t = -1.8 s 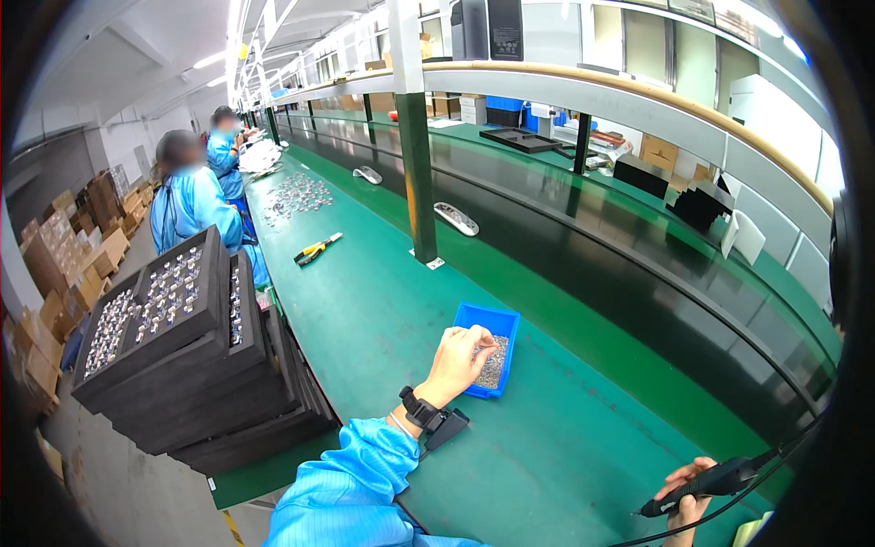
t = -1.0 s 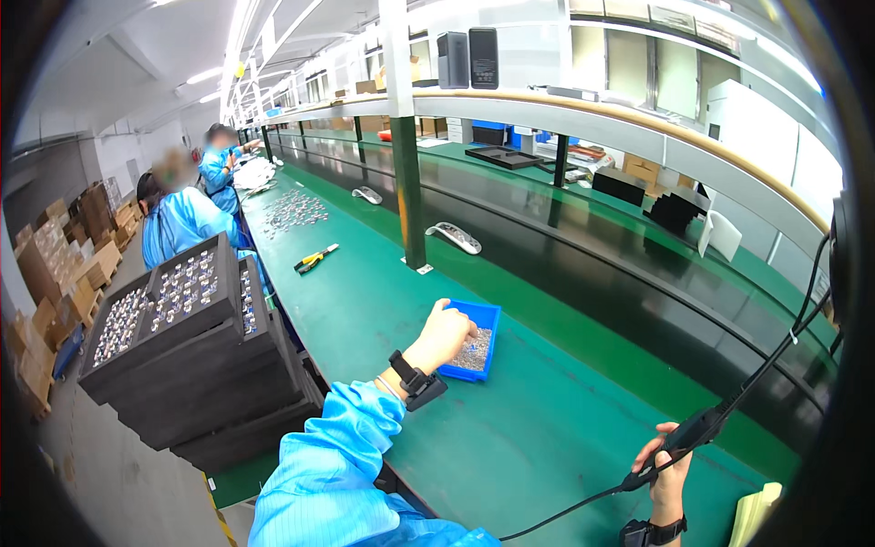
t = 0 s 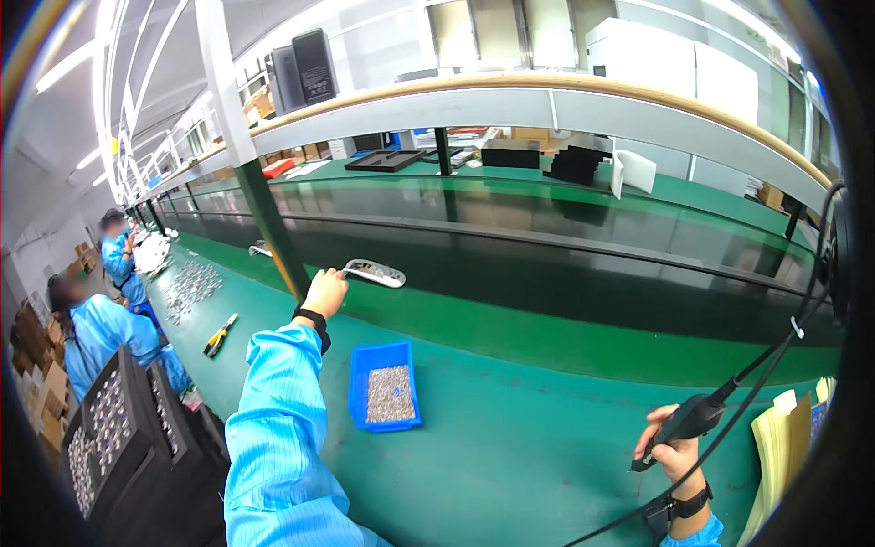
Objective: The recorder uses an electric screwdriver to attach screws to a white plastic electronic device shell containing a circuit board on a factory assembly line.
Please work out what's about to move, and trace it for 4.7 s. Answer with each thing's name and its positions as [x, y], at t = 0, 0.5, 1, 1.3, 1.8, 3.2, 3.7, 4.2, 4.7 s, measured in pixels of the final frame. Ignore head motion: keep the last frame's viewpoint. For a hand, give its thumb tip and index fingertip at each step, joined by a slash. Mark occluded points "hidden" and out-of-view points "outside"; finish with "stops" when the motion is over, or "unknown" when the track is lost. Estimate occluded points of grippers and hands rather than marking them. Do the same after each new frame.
black electric screwdriver: [684, 425] [692, 422] [703, 419] [756, 450] [722, 492] [627, 495] [624, 497] [623, 492] [617, 497]
white plastic shell with circuit board: [373, 273] [388, 275] [470, 298] [551, 480] [556, 525] [537, 526] stops
left hand: [340, 291]/[339, 292] [377, 285]/[375, 284] [445, 322]/[443, 321] [537, 516]/[541, 505] [510, 528]/[513, 522] [494, 520]/[494, 520] stops
right hand: [648, 453]/[654, 414] [660, 445]/[666, 408] [668, 440]/[677, 401] [751, 467]/[751, 409] unknown

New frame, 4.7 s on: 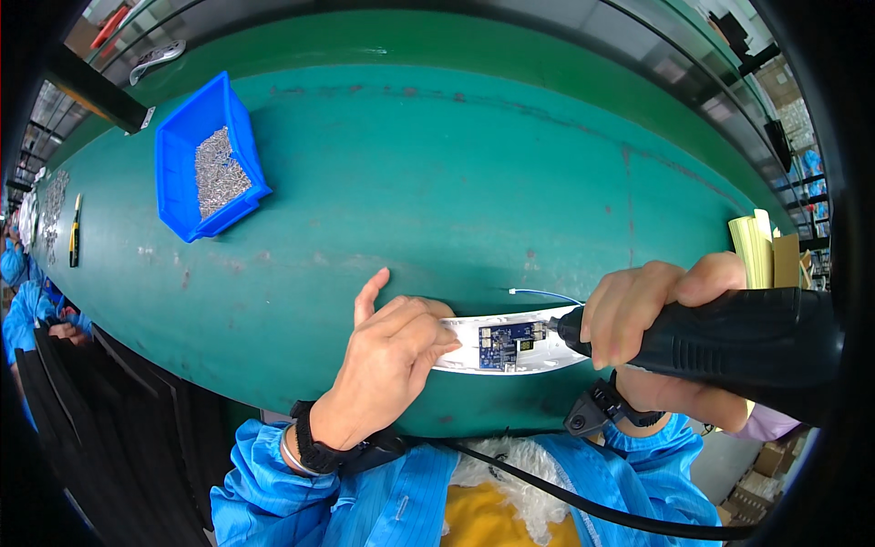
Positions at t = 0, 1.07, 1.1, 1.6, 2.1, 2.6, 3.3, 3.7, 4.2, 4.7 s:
black electric screwdriver: [711, 338] [709, 451] [708, 453] [706, 416] [667, 430] [641, 430] [611, 437] [599, 453] [754, 392] [779, 309]
white plastic shell with circuit board: [511, 343] [512, 346] [512, 346] [516, 347] [508, 345] [505, 344] [512, 342] [515, 341] [515, 339] [546, 36]
left hand: [444, 341]/[442, 343] [490, 389]/[499, 381] [490, 388]/[499, 380] [477, 387]/[500, 334] [478, 379]/[498, 335] [481, 378]/[500, 329] [478, 378]/[495, 336] [477, 375]/[496, 335] [472, 373]/[489, 315] [515, 47]/[503, 7]

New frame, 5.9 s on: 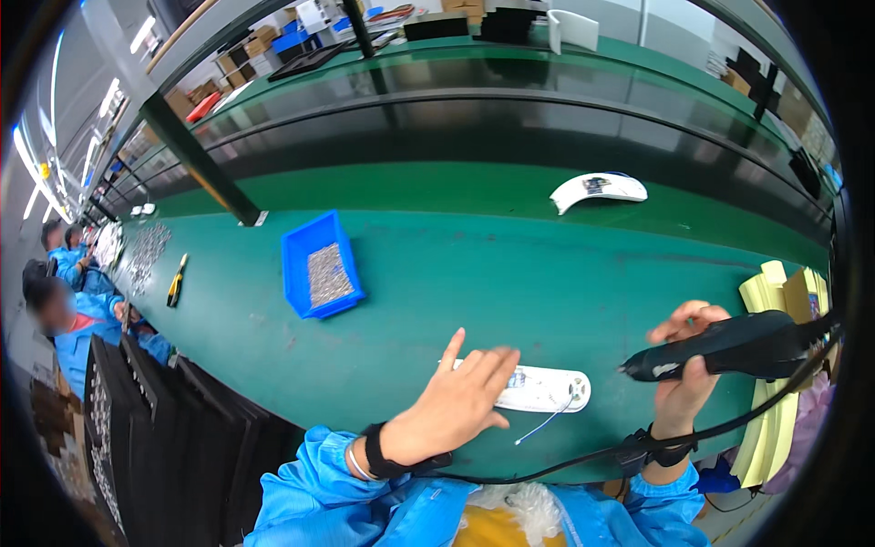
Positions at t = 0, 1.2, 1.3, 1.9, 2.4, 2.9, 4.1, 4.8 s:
black electric screwdriver: [722, 349] [653, 362] [628, 365] [578, 365] [572, 318] [553, 308] [514, 300] [533, 304]
white plastic shell with circuit board: [517, 387] [505, 387] [505, 387] [505, 387] [488, 381] [488, 378] [476, 371] [481, 371]
left hand: [494, 413]/[506, 366] [433, 362]/[434, 362] [493, 412]/[496, 402] [497, 409]/[496, 400] [458, 415]/[454, 409] [459, 409]/[453, 409] [449, 402]/[445, 408] [457, 408]/[453, 414]
right hand: [687, 359]/[693, 302] [700, 408]/[650, 304] [684, 414]/[627, 306] [615, 417]/[565, 320] [622, 371]/[563, 263] [598, 352]/[548, 259] [536, 332]/[516, 264] [557, 340]/[528, 261]

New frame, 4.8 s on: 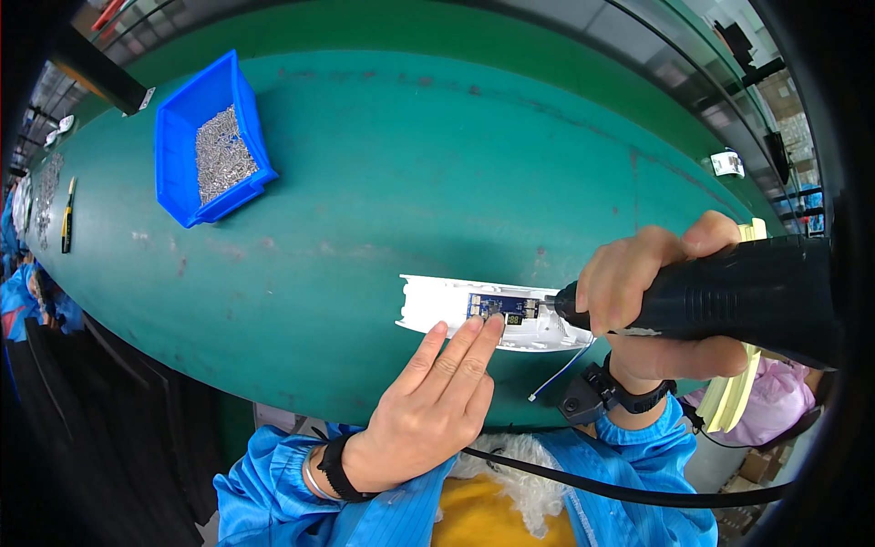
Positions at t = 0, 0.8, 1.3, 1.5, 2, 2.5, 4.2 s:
black electric screwdriver: [708, 297] [682, 437] [631, 346] [615, 314] [582, 300] [533, 264] hidden
white plastic shell with circuit board: [498, 310] [488, 315] [466, 299] [467, 299] [461, 296] [449, 294] outside
left hand: [472, 371]/[467, 380] [487, 388]/[494, 373] [431, 330]/[442, 243] [431, 324]/[443, 255] [424, 319]/[432, 251] [414, 316]/[424, 248] [441, 23]/outside
right hand: [746, 384]/[691, 203] [698, 538]/[731, 403] [716, 490]/[642, 198] [710, 470]/[609, 173] [694, 478]/[585, 156] [652, 445]/[519, 135] unknown

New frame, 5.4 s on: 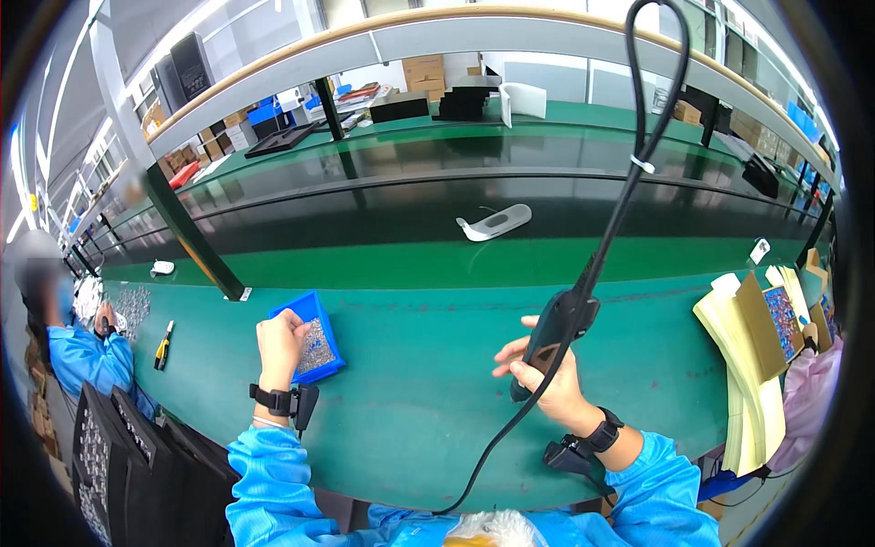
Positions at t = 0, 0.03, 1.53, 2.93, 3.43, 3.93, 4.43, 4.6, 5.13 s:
black electric screwdriver: [554, 338] [552, 338] [396, 445] [381, 408] [586, 336] stops
left hand: [311, 328]/[301, 329] [307, 327]/[298, 329] [330, 347]/[322, 343] [330, 330]/[321, 332] [322, 332]/[320, 332] [318, 338]/[319, 337] [340, 344]/[333, 335] [343, 342]/[337, 337] [333, 325]/[332, 322]
right hand: [516, 370]/[525, 326] [517, 369]/[526, 322] [568, 392]/[532, 350] [551, 386]/[530, 346] [624, 291]/[620, 277] [643, 290]/[640, 276] [645, 291]/[639, 286] [630, 285]/[624, 284] [626, 289]/[624, 276]

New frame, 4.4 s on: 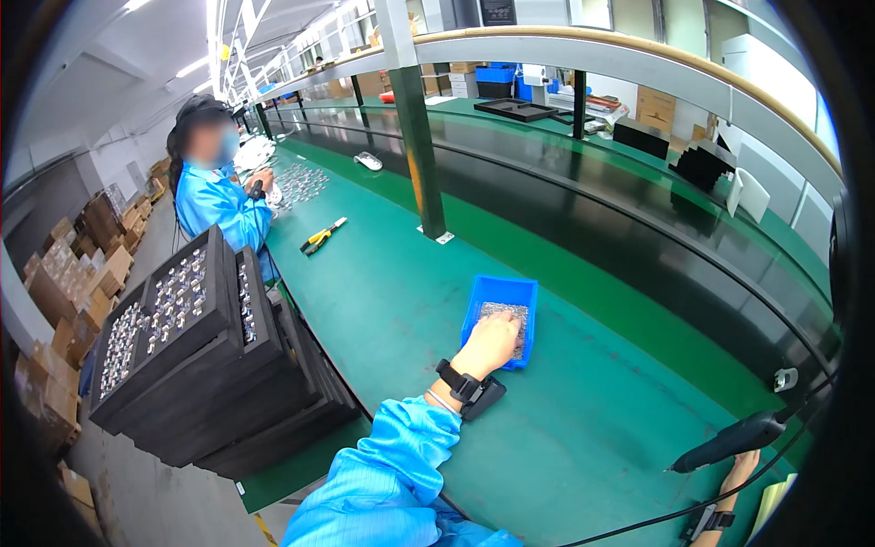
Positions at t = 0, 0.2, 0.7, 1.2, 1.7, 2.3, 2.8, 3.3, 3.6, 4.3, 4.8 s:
left hand: [516, 340]/[514, 328] [518, 339]/[515, 331] [520, 319]/[521, 316] [521, 323]/[523, 323] [527, 315]/[520, 312] [527, 314]/[519, 312] [525, 315]/[520, 310] [526, 320]/[523, 310] [522, 337]/[520, 333] [517, 323]/[517, 323] [514, 318]/[515, 318]
right hand: [752, 442]/[751, 435] [749, 429]/[746, 425] [747, 430]/[751, 418] [751, 424]/[749, 417] [748, 426]/[747, 421] [749, 428]/[747, 423] [747, 436]/[742, 431] [746, 431]/[743, 425] [746, 430]/[744, 425] [749, 432]/[744, 426] [746, 426]/[745, 421]

